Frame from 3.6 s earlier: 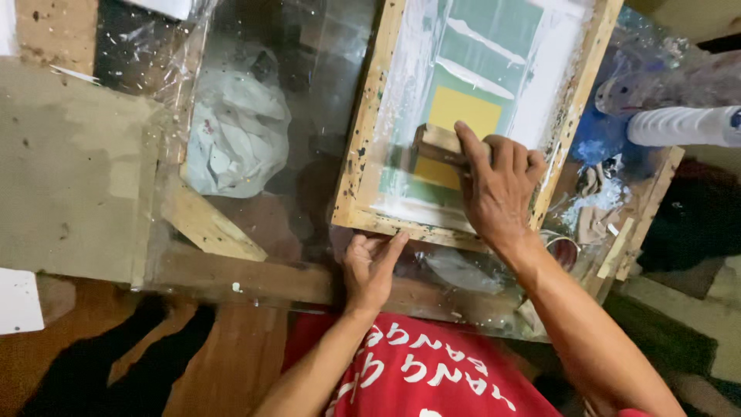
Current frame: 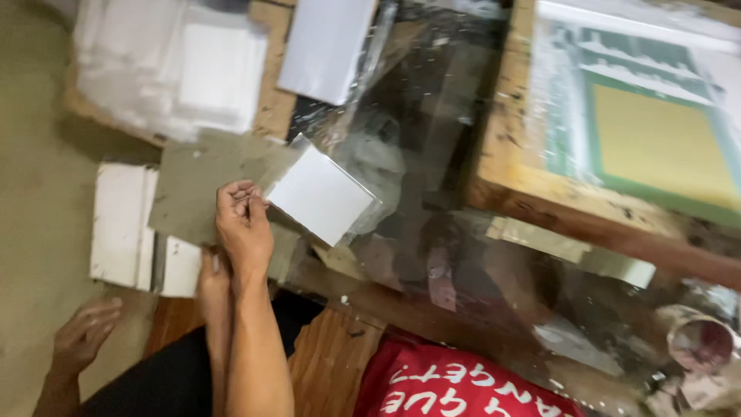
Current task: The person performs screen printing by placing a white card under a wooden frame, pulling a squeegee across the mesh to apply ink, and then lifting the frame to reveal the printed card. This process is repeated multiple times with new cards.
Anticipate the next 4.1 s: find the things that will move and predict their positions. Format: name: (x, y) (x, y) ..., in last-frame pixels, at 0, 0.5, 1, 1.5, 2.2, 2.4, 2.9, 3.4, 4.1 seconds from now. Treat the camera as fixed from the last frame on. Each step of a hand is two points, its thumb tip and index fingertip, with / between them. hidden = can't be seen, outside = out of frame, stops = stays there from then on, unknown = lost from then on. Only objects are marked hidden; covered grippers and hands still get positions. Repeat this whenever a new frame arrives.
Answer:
wooden squeegee: hidden (654, 255) (618, 37) (559, 219) (572, 166) (595, 98) (544, 234) (568, 139) (540, 217)
wooden screen printing frame: hidden (613, 153) (572, 173) (578, 152) (582, 157) (580, 157) (573, 157) (574, 160) (563, 164)
white card in clear plastic: (321, 193) (307, 208) (307, 208) hidden hidden hidden hidden hidden hidden
left hand: (255, 204)/(250, 195) (271, 233)/(273, 227) (478, 312)/(440, 287) (485, 310)/(458, 302) (489, 308)/(459, 302) (486, 300)/(452, 300) (481, 286)/(466, 284) (482, 285)/(466, 287) (491, 282)/(473, 285)

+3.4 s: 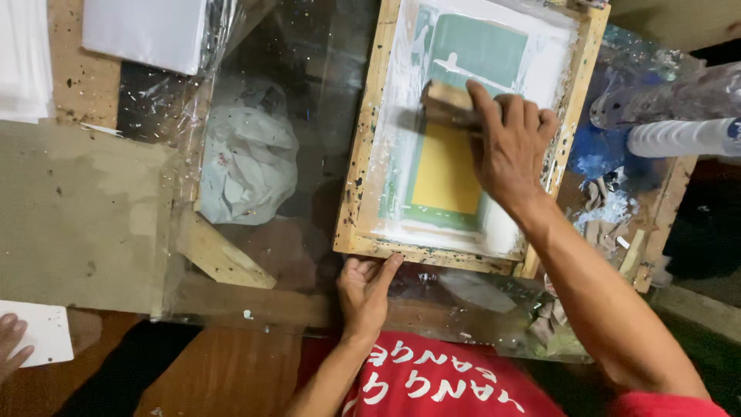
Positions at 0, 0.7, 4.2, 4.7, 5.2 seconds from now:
wooden squeegee: (463, 104) (444, 186) outside (682, 184) (586, 242)
wooden screen printing frame: (469, 125) (459, 130) (698, 72) (585, 111) (521, 133)
white card in clear plastic: hidden hidden (444, 202) (198, 208) (214, 222)
left hand: (397, 264)/(382, 268) (405, 259)/(388, 263) (397, 150)/(386, 116) (106, 230)/(75, 215) (174, 180)/(176, 153)
right hand: (472, 135)/(476, 94) (462, 211)/(454, 170) outside unknown

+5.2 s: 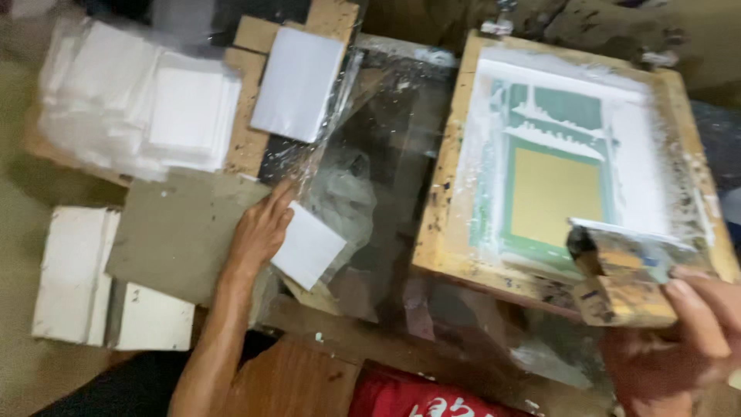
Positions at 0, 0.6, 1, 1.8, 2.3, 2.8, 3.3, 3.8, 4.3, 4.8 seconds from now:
wooden squeegee: (639, 276) (585, 247) (561, 70) (525, 275) (535, 169) (514, 245) (520, 189) (509, 247) (518, 181) (551, 187)
wooden screen printing frame: (567, 180) (536, 193) (534, 191) (538, 182) (534, 181) (532, 177) (530, 179) (532, 179) (532, 183) (537, 181)
left hand: (290, 215)/(295, 196) (287, 228)/(294, 207) (467, 333)/(448, 292) (466, 324)/(439, 323) (466, 322)/(442, 318) (458, 305)/(450, 309) (461, 303)/(453, 305) (464, 302)/(453, 304) (464, 301)/(455, 304) (471, 317)/(444, 325)
right hand: (636, 311)/(683, 299) (618, 280)/(612, 241) (571, 93)/(571, 75) (550, 296)/(535, 266) (556, 186)/(544, 160) (534, 266)/(520, 231) (537, 211)/(530, 176) (524, 268)/(518, 229) (531, 208)/(524, 170) (564, 208)/(560, 183)

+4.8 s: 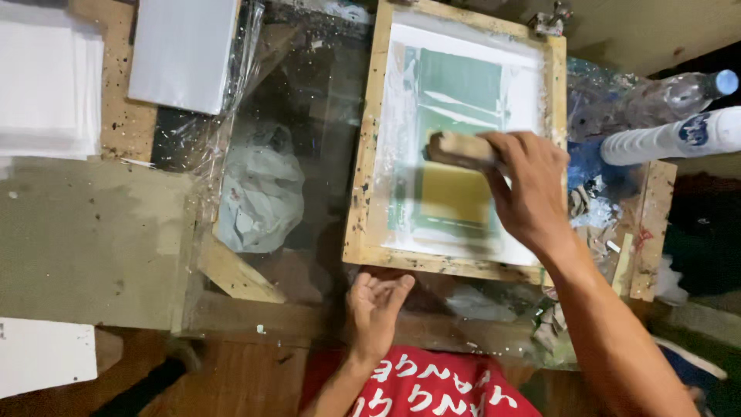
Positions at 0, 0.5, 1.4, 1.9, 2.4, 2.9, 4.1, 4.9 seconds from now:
wooden squeegee: (472, 151) hidden hidden hidden outside (684, 87) (607, 166) (467, 36)
wooden screen printing frame: (459, 145) (528, 64) (529, 77) (545, 76) (565, 75) (580, 90) (517, 124) (456, 158)
white card in clear plastic: hidden hidden hidden hidden (429, 209) (254, 237) stops
left hand: (409, 286)/(385, 298) (399, 139)/(402, 153) (384, 142)/(391, 139) (369, 131)/(370, 133) (389, 168)/(385, 153) (201, 213)/(184, 201) (454, 283)/(424, 263) (410, 312)/(387, 280)
right hand: (486, 171)/(480, 146) (699, 127)/(700, 55) (696, 116)/(711, 33) unknown

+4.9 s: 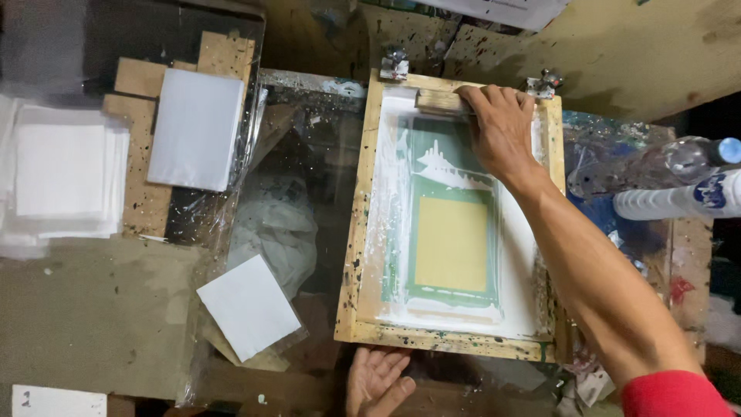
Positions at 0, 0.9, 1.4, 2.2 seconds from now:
wooden squeegee: (454, 103) (444, 301) (447, 188) (441, 220)
left hand: (408, 382)/(388, 343) (408, 374)/(377, 368) (402, 354)/(382, 354) (401, 342)/(392, 346)
right hand: (466, 123)/(463, 103) (463, 321)/(450, 291) (472, 212)/(457, 177) (459, 236)/(443, 209)

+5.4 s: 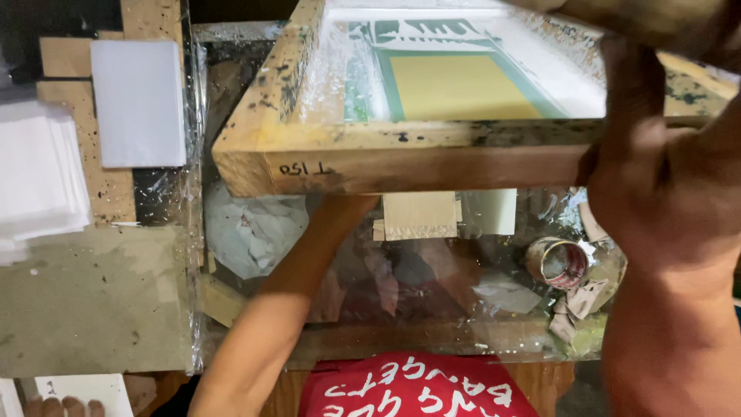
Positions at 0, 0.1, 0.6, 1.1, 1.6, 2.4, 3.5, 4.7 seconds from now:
wooden squeegee: hidden (613, 37) (566, 155) (452, 202) (402, 84) (416, 207) (410, 170) (421, 231)
wooden screen printing frame: hidden (453, 87) (466, 112) (430, 139) (423, 151) (421, 146) (418, 145) (421, 153)
white card in clear plastic: hidden hidden (213, 261) (198, 280) (198, 280) hidden hidden hidden
left hand: (380, 185)/(385, 185) (374, 196)/(383, 192) (133, 298)/(122, 300) (406, 324)/(385, 310) (399, 317)/(381, 306) (401, 308)/(378, 307) (392, 289)/(384, 296) (401, 286)/(393, 290)

